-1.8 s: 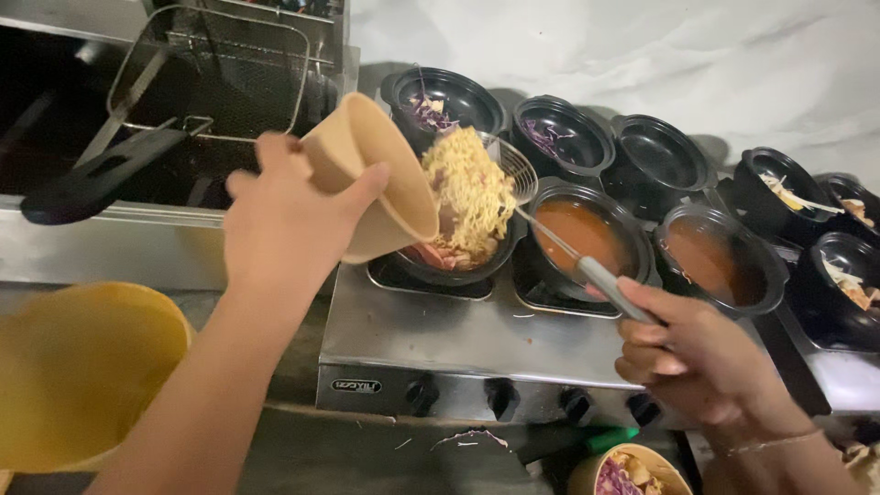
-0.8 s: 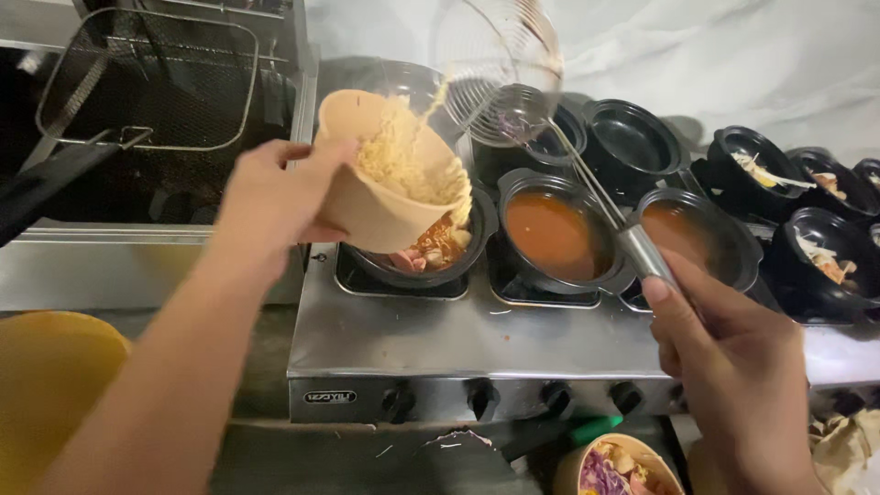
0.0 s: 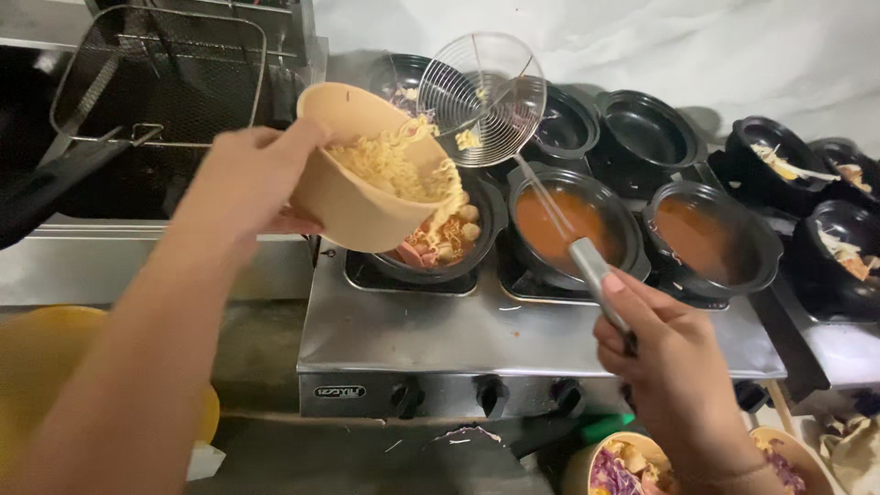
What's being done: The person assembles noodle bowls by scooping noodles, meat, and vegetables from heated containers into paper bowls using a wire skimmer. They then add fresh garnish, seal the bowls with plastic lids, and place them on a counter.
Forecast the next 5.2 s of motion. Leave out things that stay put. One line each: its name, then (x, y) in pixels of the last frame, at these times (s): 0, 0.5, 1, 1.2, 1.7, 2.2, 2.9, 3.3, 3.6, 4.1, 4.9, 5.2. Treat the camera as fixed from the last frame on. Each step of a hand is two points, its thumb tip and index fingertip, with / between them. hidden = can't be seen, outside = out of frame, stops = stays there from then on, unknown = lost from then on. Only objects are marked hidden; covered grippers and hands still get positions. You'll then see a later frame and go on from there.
paper bowl of noodles: (371, 168) (381, 157) (399, 55) (365, 101) (382, 168) (360, 156) (368, 203) (330, 226) (326, 276) (329, 288) (325, 293) (314, 284)
wire skimmer: (533, 186) (588, 157) (495, 258) (522, 248) (515, 160) (550, 233) (527, 196) (604, 172) (506, 208) (514, 168) (533, 244) (531, 226)
clump of yellow noodles: (396, 165) (395, 152) (413, 26) (380, 99) (397, 154) (366, 156) (381, 203) (345, 228) (340, 278) (343, 290) (340, 296) (328, 288)
left hand: (322, 129)/(309, 151) (324, 139)/(328, 154) outside/(322, 29) (306, 75)/(295, 91) (327, 158)/(326, 172) (317, 172)/(286, 161) (316, 234)/(302, 224) (276, 273)/(276, 253) (270, 339)/(254, 321) (274, 349)/(262, 330) (268, 356)/(258, 335) (268, 350)/(245, 333)
right hand: (616, 283)/(588, 287) (653, 291)/(648, 260) (576, 334)/(561, 361) (607, 337)/(604, 360) (640, 301)/(654, 257) (647, 335)/(621, 352) (648, 352)/(659, 294) (685, 299)/(683, 270) (570, 288)/(579, 254) (604, 229)/(598, 190) (617, 264)/(632, 292) (633, 236)/(647, 235)

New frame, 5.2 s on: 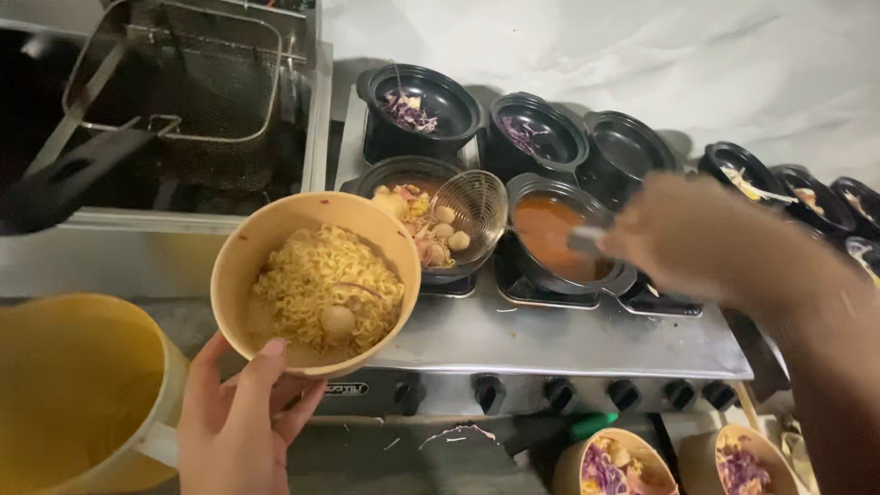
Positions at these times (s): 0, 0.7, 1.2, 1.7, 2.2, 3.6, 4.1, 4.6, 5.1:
paper bowl of noodles: (316, 283) (321, 270) (310, 274) (312, 274) (310, 277) (332, 205) (394, 153) (405, 177) (375, 202)
wire skimmer: (525, 234) (498, 275) (491, 285) (533, 213) (484, 265) (590, 187) (602, 152) (561, 172) (555, 167)
clump of yellow noodles: (330, 287) (333, 277) (322, 280) (323, 282) (323, 282) (329, 205) (389, 148) (407, 173) (382, 200)
left hand: (271, 347)/(243, 331) (271, 329)/(251, 311) (262, 335)/(241, 317) (262, 333)/(238, 314) (263, 338)/(236, 326) (298, 227)/(247, 213) (370, 155)/(321, 157) (365, 196)/(327, 185) (331, 226)/(302, 215)
right hand: (621, 246)/(632, 245) (579, 312)/(588, 347) (571, 339)/(553, 356) (615, 260)/(624, 231) (552, 318)/(563, 345) (725, 240)/(686, 275) (770, 217)/(706, 262) (718, 268)/(696, 240) (708, 293)/(700, 238)

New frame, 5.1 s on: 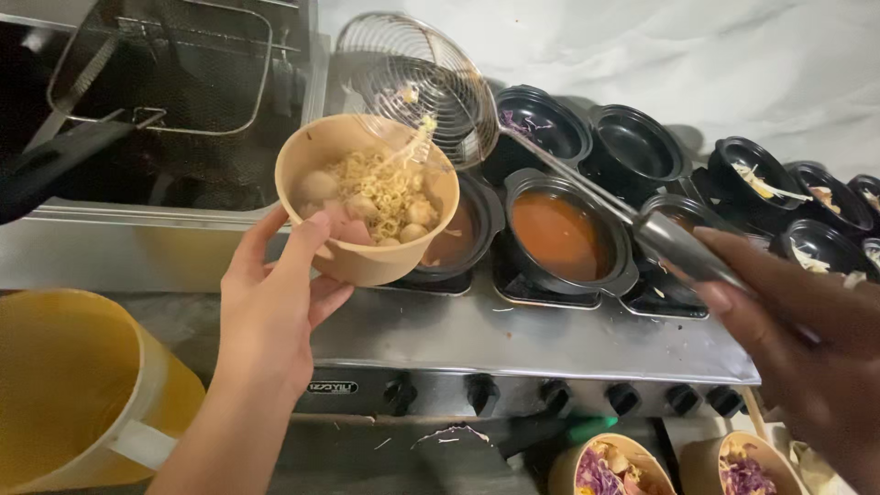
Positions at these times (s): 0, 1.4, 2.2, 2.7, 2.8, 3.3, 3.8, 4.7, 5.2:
paper bowl of noodles: (367, 198) (319, 279) (304, 275) (306, 283) (306, 282) (309, 242) (387, 166) (362, 225) (304, 276)
wire skimmer: (553, 162) (513, 200) (493, 239) (478, 260) (479, 268) (511, 233) (574, 141) (578, 171) (494, 204)
clump of yellow noodles: (374, 195) (331, 267) (316, 265) (315, 272) (315, 272) (308, 230) (386, 158) hidden hidden
piece of corn on the cob: hidden hidden (412, 249) (398, 224) (404, 226) (439, 186) (446, 68) (364, 236) (305, 294)
left hand: (320, 222)/(294, 211) (256, 337)/(280, 332) (243, 340)/(266, 322) (245, 347)/(266, 334) (248, 340)/(269, 324) (258, 278)/(280, 275) (353, 181)/(354, 195) (298, 263)/(314, 266) (233, 332)/(257, 330)
right hand: (711, 295)/(704, 237) (620, 247)/(607, 212) (568, 292)/(568, 272) (562, 311)/(553, 313) (566, 317)/(548, 322) (617, 281)/(632, 315) (741, 224)/(709, 263) (721, 294)/(705, 245) (591, 255)/(576, 216)

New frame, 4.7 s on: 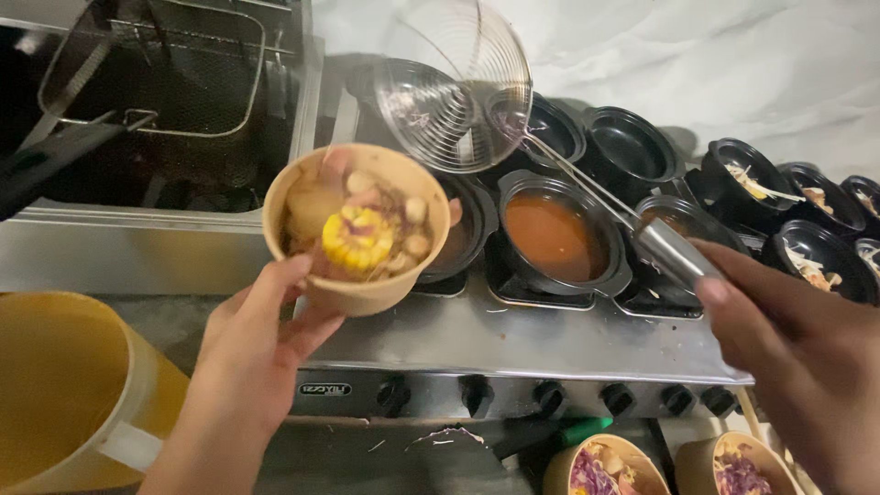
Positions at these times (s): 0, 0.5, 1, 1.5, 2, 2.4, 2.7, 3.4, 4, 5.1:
paper bowl of noodles: (356, 227) (297, 278) (300, 269) (271, 266) (297, 228) (359, 197) (351, 212) (298, 267) (302, 276) (291, 263)
wire skimmer: (571, 172) (487, 205) (523, 200) (467, 261) (544, 197) (528, 180) (548, 187) (532, 173) (510, 185) (500, 240)
piece of corn on the cob: (357, 238) (299, 297) (303, 285) (277, 280) (301, 239) (362, 205) (350, 226) (295, 280) (298, 293) (290, 274)
clump of purple cabbage: hidden hidden hidden (369, 201) (405, 133) (367, 149) (361, 181) (320, 241) (322, 247) (312, 232)
left hand: (291, 265)/(308, 268) (226, 334)/(250, 332) (228, 323)/(257, 318) (208, 321)/(238, 319) (236, 267)/(252, 273) (300, 223)/(314, 239) (278, 249)/(303, 252) (215, 312)/(242, 319) (214, 327)/(245, 329) (212, 304)/(229, 305)
right hand: (712, 293)/(697, 245) (584, 256)/(568, 217) (604, 222)/(603, 200) (553, 299)/(549, 325) (672, 262)/(685, 310) (694, 311)/(700, 256) (718, 315)/(720, 267) (633, 245)/(632, 201) (607, 222)/(600, 188) (604, 285)/(587, 302)

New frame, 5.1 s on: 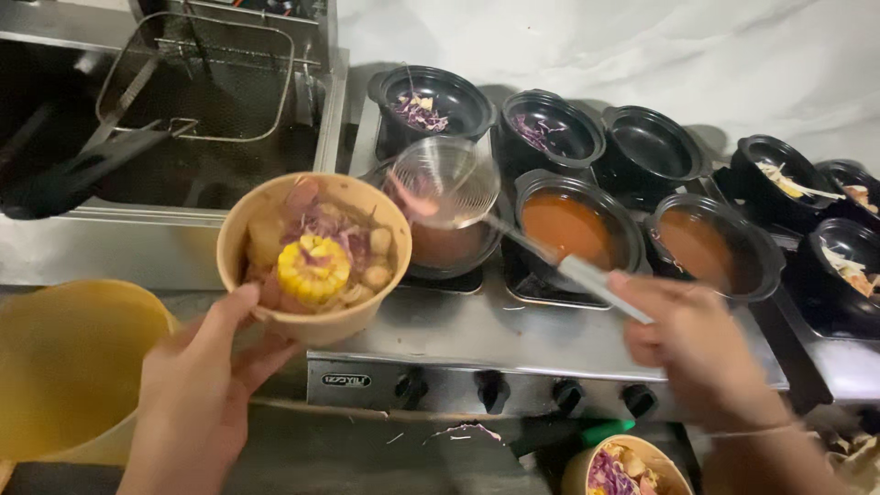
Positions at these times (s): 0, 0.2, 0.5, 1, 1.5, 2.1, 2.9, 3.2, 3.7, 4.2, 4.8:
paper bowl of noodles: (315, 257) (334, 215) (374, 193) (330, 234) (300, 258) (291, 257) (285, 256) (290, 255) (327, 221) (371, 189) (392, 296)
wire skimmer: (517, 238) (552, 159) (541, 175) (561, 153) (520, 207) (507, 238) (505, 231) (473, 269) (532, 226) (552, 163) (567, 374)
piece of corn on the cob: (314, 268) (334, 223) (372, 208) (329, 256) (297, 284) (290, 278) (285, 275) (290, 275) (326, 239) (368, 206) (377, 316)
clump of purple cabbage: (334, 228) (347, 186) (383, 153) (349, 207) (317, 228) (307, 227) (293, 223) (298, 222) (338, 189) hidden hidden
pink sausage slice: (413, 197) (409, 123) (378, 177) (336, 223) (307, 249) (299, 244) (293, 241) (296, 242) (334, 208) (374, 176) (385, 284)
pink sausage slice: hidden hidden hidden hidden (380, 203) (380, 203) (380, 203) (394, 222) (433, 165) (377, 163) (394, 272)
left hand: (242, 293)/(258, 296) (270, 242)/(282, 255) (309, 215)/(322, 229) (260, 273)/(279, 275) (213, 315)/(240, 312) (215, 298)/(233, 301) (209, 302)/(224, 303) (214, 302)/(234, 305) (255, 253)/(275, 257) (305, 215)/(320, 228) (314, 335)/(335, 333)
right hand: (623, 282)/(605, 300) (701, 242)/(683, 229) (711, 305)/(715, 246) (685, 230)/(690, 203) (604, 243)/(601, 222) (616, 270)/(603, 291) (554, 292)/(560, 282) (542, 320)/(528, 326) (637, 283)/(619, 306) (708, 325)/(720, 272) outside

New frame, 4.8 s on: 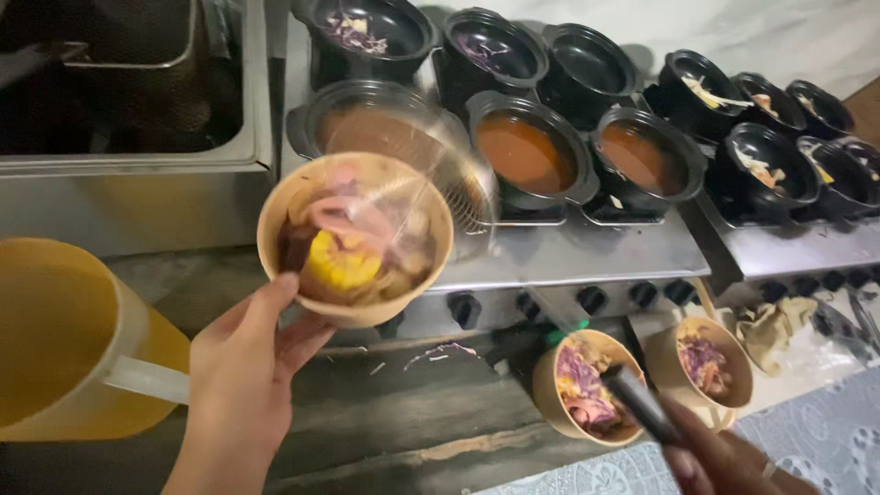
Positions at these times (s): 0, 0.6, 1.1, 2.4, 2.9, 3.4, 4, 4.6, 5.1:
paper bowl of noodles: (356, 238) (403, 414) (441, 414) (665, 391) outside outside outside outside outside
wire skimmer: (529, 292) (422, 161) (408, 172) hidden hidden hidden hidden hidden hidden
paper bowl with cabbage and sausage: (588, 388) (588, 388) (579, 370) outside outside outside outside outside outside
piece of corn on the cob: (344, 260) (392, 445) (426, 439) (644, 407) (876, 457) outside outside outside outside
pink sausage slice: (346, 227) (371, 373) (413, 395) (616, 376) (834, 439) outside outside outside outside
pink sausage slice: (357, 208) (377, 356) (429, 371) (653, 365) outside outside outside outside outside
left hand: (282, 286)/(302, 283) (310, 447)/(324, 430) (354, 443)/(361, 422) (577, 356)/(573, 351) (797, 409)/(788, 410) outside outside outside outside
right hand: (686, 403)/(692, 375) (487, 190)/(484, 210) (602, 386)/(597, 378) outside outside outside outside outside outside

